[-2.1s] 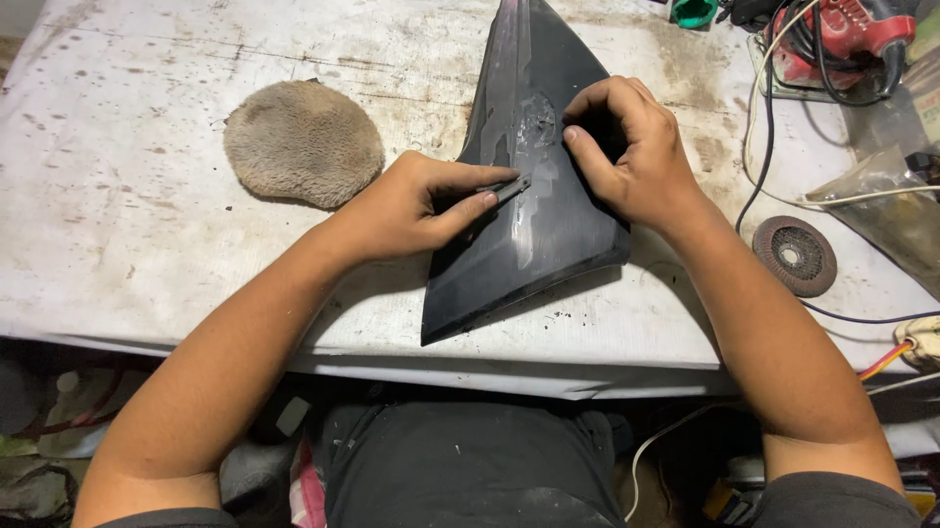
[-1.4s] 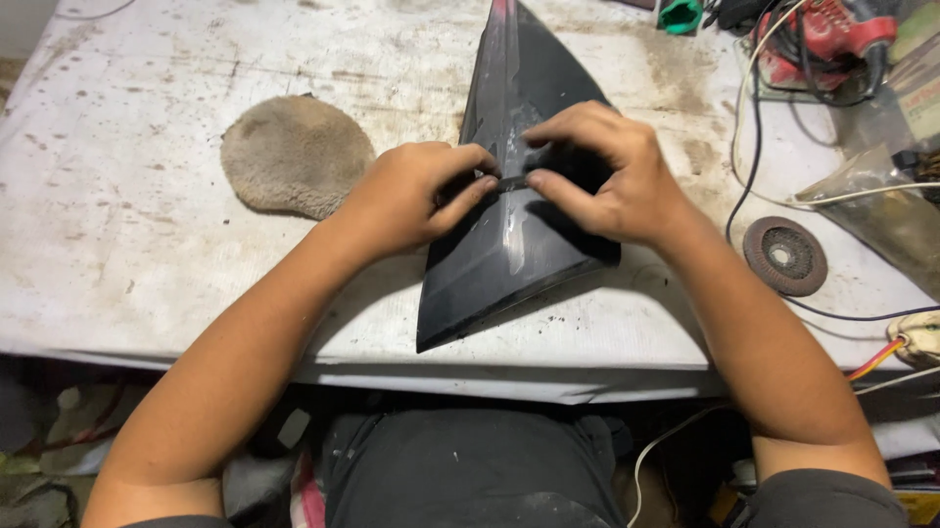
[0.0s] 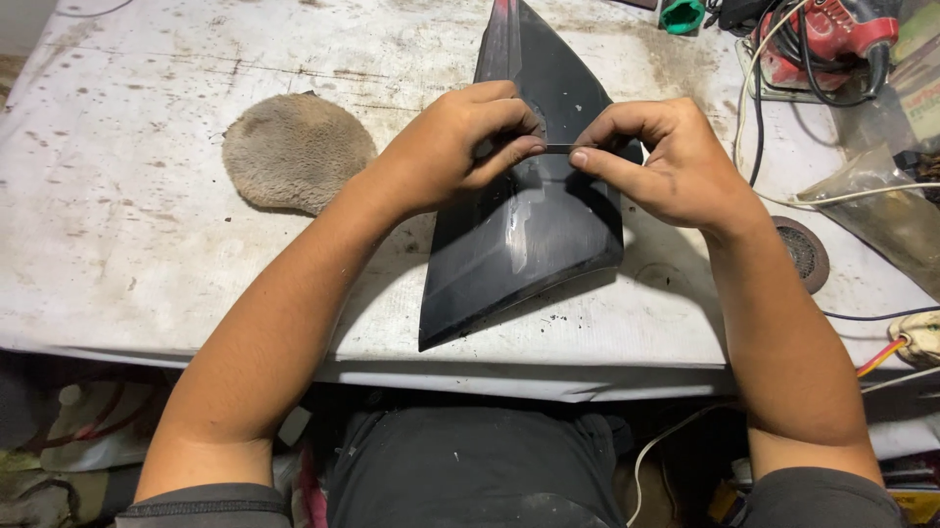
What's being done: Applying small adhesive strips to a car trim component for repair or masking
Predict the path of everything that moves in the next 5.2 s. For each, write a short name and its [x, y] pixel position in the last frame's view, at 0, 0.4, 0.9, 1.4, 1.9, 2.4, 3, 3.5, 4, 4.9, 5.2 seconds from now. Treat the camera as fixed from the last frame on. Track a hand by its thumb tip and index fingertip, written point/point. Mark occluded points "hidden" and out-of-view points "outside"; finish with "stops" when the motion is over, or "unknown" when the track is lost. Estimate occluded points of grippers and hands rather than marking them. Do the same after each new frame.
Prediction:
thin silver metal strip: [558, 148] [564, 150] [532, 140] [541, 155] [545, 153] [538, 154] [536, 157] [536, 154] [532, 165] stops
left hand: [539, 142]/[527, 141] [542, 146]/[524, 150] [509, 135]/[489, 158] [520, 148]/[511, 164] [534, 154]/[522, 159] [519, 144]/[513, 163] [527, 146]/[522, 150] [527, 143]/[520, 141] [521, 157]/[517, 156] [523, 158]/[519, 160] [524, 164]/[518, 165]
right hand: [576, 156]/[578, 161] [583, 159]/[588, 169] [622, 113]/[616, 130] [570, 166]/[561, 135] [554, 157]/[551, 154] [604, 156]/[560, 141] [555, 159]/[540, 152] [566, 150]/[544, 151] [561, 163]/[541, 166] stops

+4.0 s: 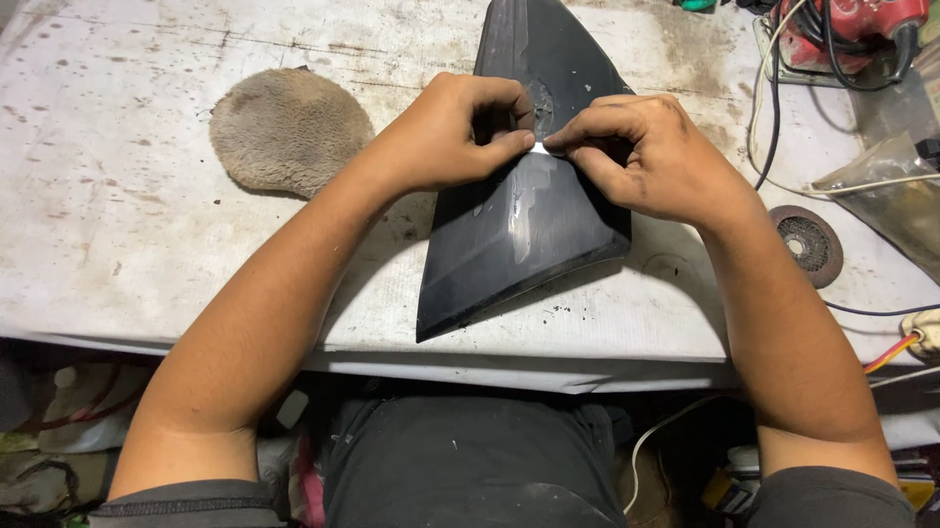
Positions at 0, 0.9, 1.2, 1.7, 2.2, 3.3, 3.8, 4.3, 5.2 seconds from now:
thin silver metal strip: [539, 148] [542, 146] [541, 151] [553, 148] [551, 143] [551, 153] stops
left hand: [528, 139]/[523, 138] [529, 140]/[525, 142] [530, 147]/[524, 148] [534, 139]/[535, 140] [535, 131]/[531, 137] [537, 144]/[532, 149] [542, 144]/[533, 151] stops
right hand: [569, 146]/[548, 149] [574, 145]/[552, 144] [572, 152]/[552, 151] [583, 148]/[560, 143] [578, 144]/[559, 143] [580, 153]/[561, 155] [585, 161]/[569, 159] [585, 164]/[570, 167] [582, 164]/[567, 167]

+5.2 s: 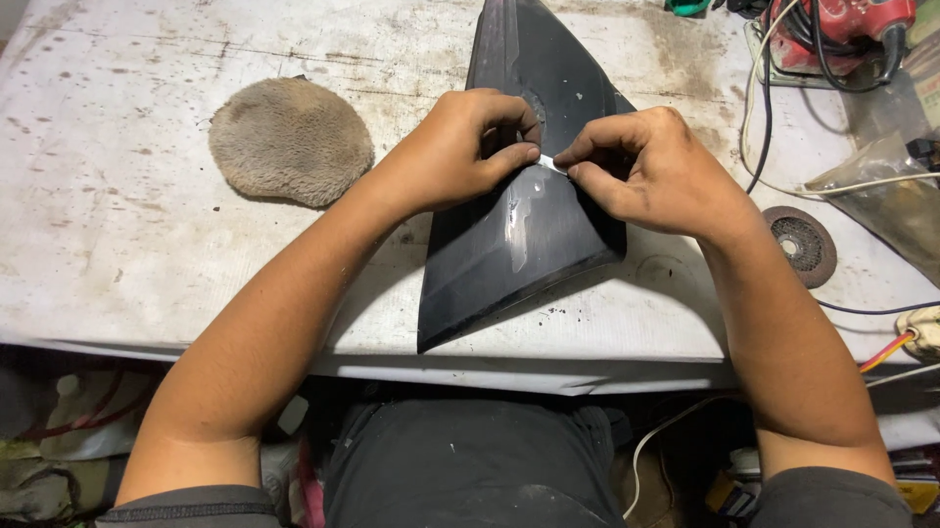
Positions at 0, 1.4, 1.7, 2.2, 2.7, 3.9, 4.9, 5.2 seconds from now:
thin silver metal strip: [548, 161] [544, 164] [546, 164] [560, 99] [550, 103] [567, 139] [565, 149] [571, 160]
left hand: [538, 152]/[530, 152] [534, 151]/[532, 147] [532, 150]/[533, 144] [543, 169]/[539, 161] [547, 166]/[552, 158] [476, 117]/[504, 97] [492, 115]/[484, 122] [494, 104]/[463, 125]
right hand: [574, 168]/[559, 171] [566, 177]/[558, 181] [565, 175]/[561, 177] [579, 113]/[579, 94] [570, 122]/[569, 110] [590, 169]/[574, 144] [584, 180]/[557, 142] [594, 190]/[563, 146]

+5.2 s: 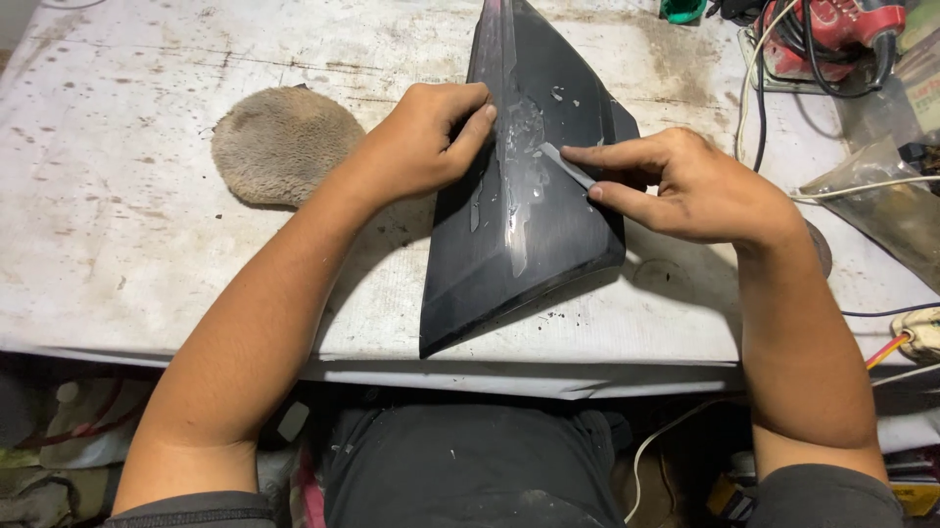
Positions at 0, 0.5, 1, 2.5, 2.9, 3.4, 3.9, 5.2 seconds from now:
thin silver metal strip: [568, 167] [556, 178] [545, 174] stops
left hand: [492, 113]/[461, 133] [526, 212]/[548, 152] [525, 210]/[546, 160] [522, 212]/[538, 160] [523, 213]/[538, 168] [523, 210]/[543, 162] [527, 211]/[535, 173] [525, 173]/[536, 175]
right hand: [591, 196]/[560, 153] [589, 206]/[556, 175] [578, 190]/[549, 174] [567, 180]/[545, 167] [569, 191]/[545, 176] [575, 186]/[549, 173] [574, 166]/[552, 159] [571, 170]/[546, 169]

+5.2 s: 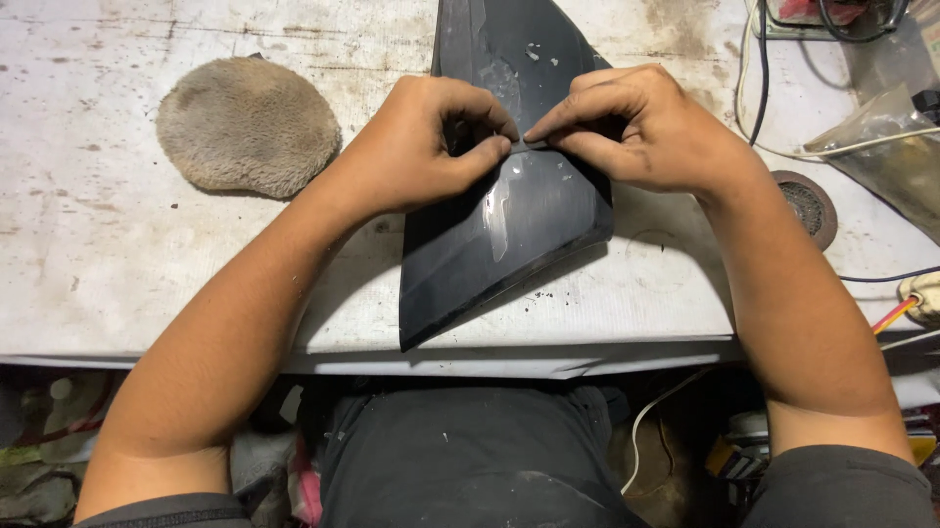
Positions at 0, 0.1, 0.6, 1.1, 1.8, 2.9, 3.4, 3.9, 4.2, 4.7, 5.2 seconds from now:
right hand: [554, 137]/[527, 137] [557, 133]/[527, 137] [547, 152]/[528, 149] [548, 139]/[523, 136] [544, 158]/[525, 155] [550, 166]/[527, 160] [550, 155]/[529, 151] [546, 159]/[527, 158] [543, 141]/[534, 146] [546, 156]/[533, 159] [549, 149]/[532, 153]

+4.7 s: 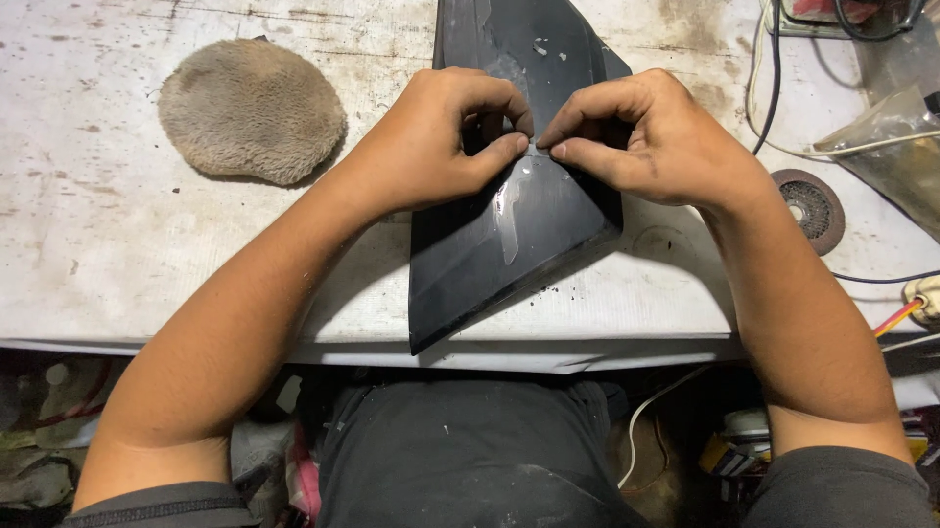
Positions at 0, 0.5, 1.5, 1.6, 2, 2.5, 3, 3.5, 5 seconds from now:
thin silver metal strip: [536, 150] [538, 148] [536, 149] [538, 142] [537, 158] [515, 61] [538, 57] [521, 117] [514, 137]
left hand: [518, 141]/[524, 142] [521, 139]/[523, 141] [521, 145]/[527, 140] [525, 136]/[531, 131] [523, 153]/[529, 148] [549, 109]/outside [478, 22]/outside [500, 114]/[507, 103] [496, 129]/[506, 132]
right hand: [556, 149]/[543, 152] [559, 142]/[542, 145] [555, 145]/[542, 147] [558, 138]/[544, 141] [557, 155]/[545, 155] [565, 82]/[559, 76] [585, 82]/[581, 71] [541, 115]/[533, 99] [533, 133]/[525, 127]

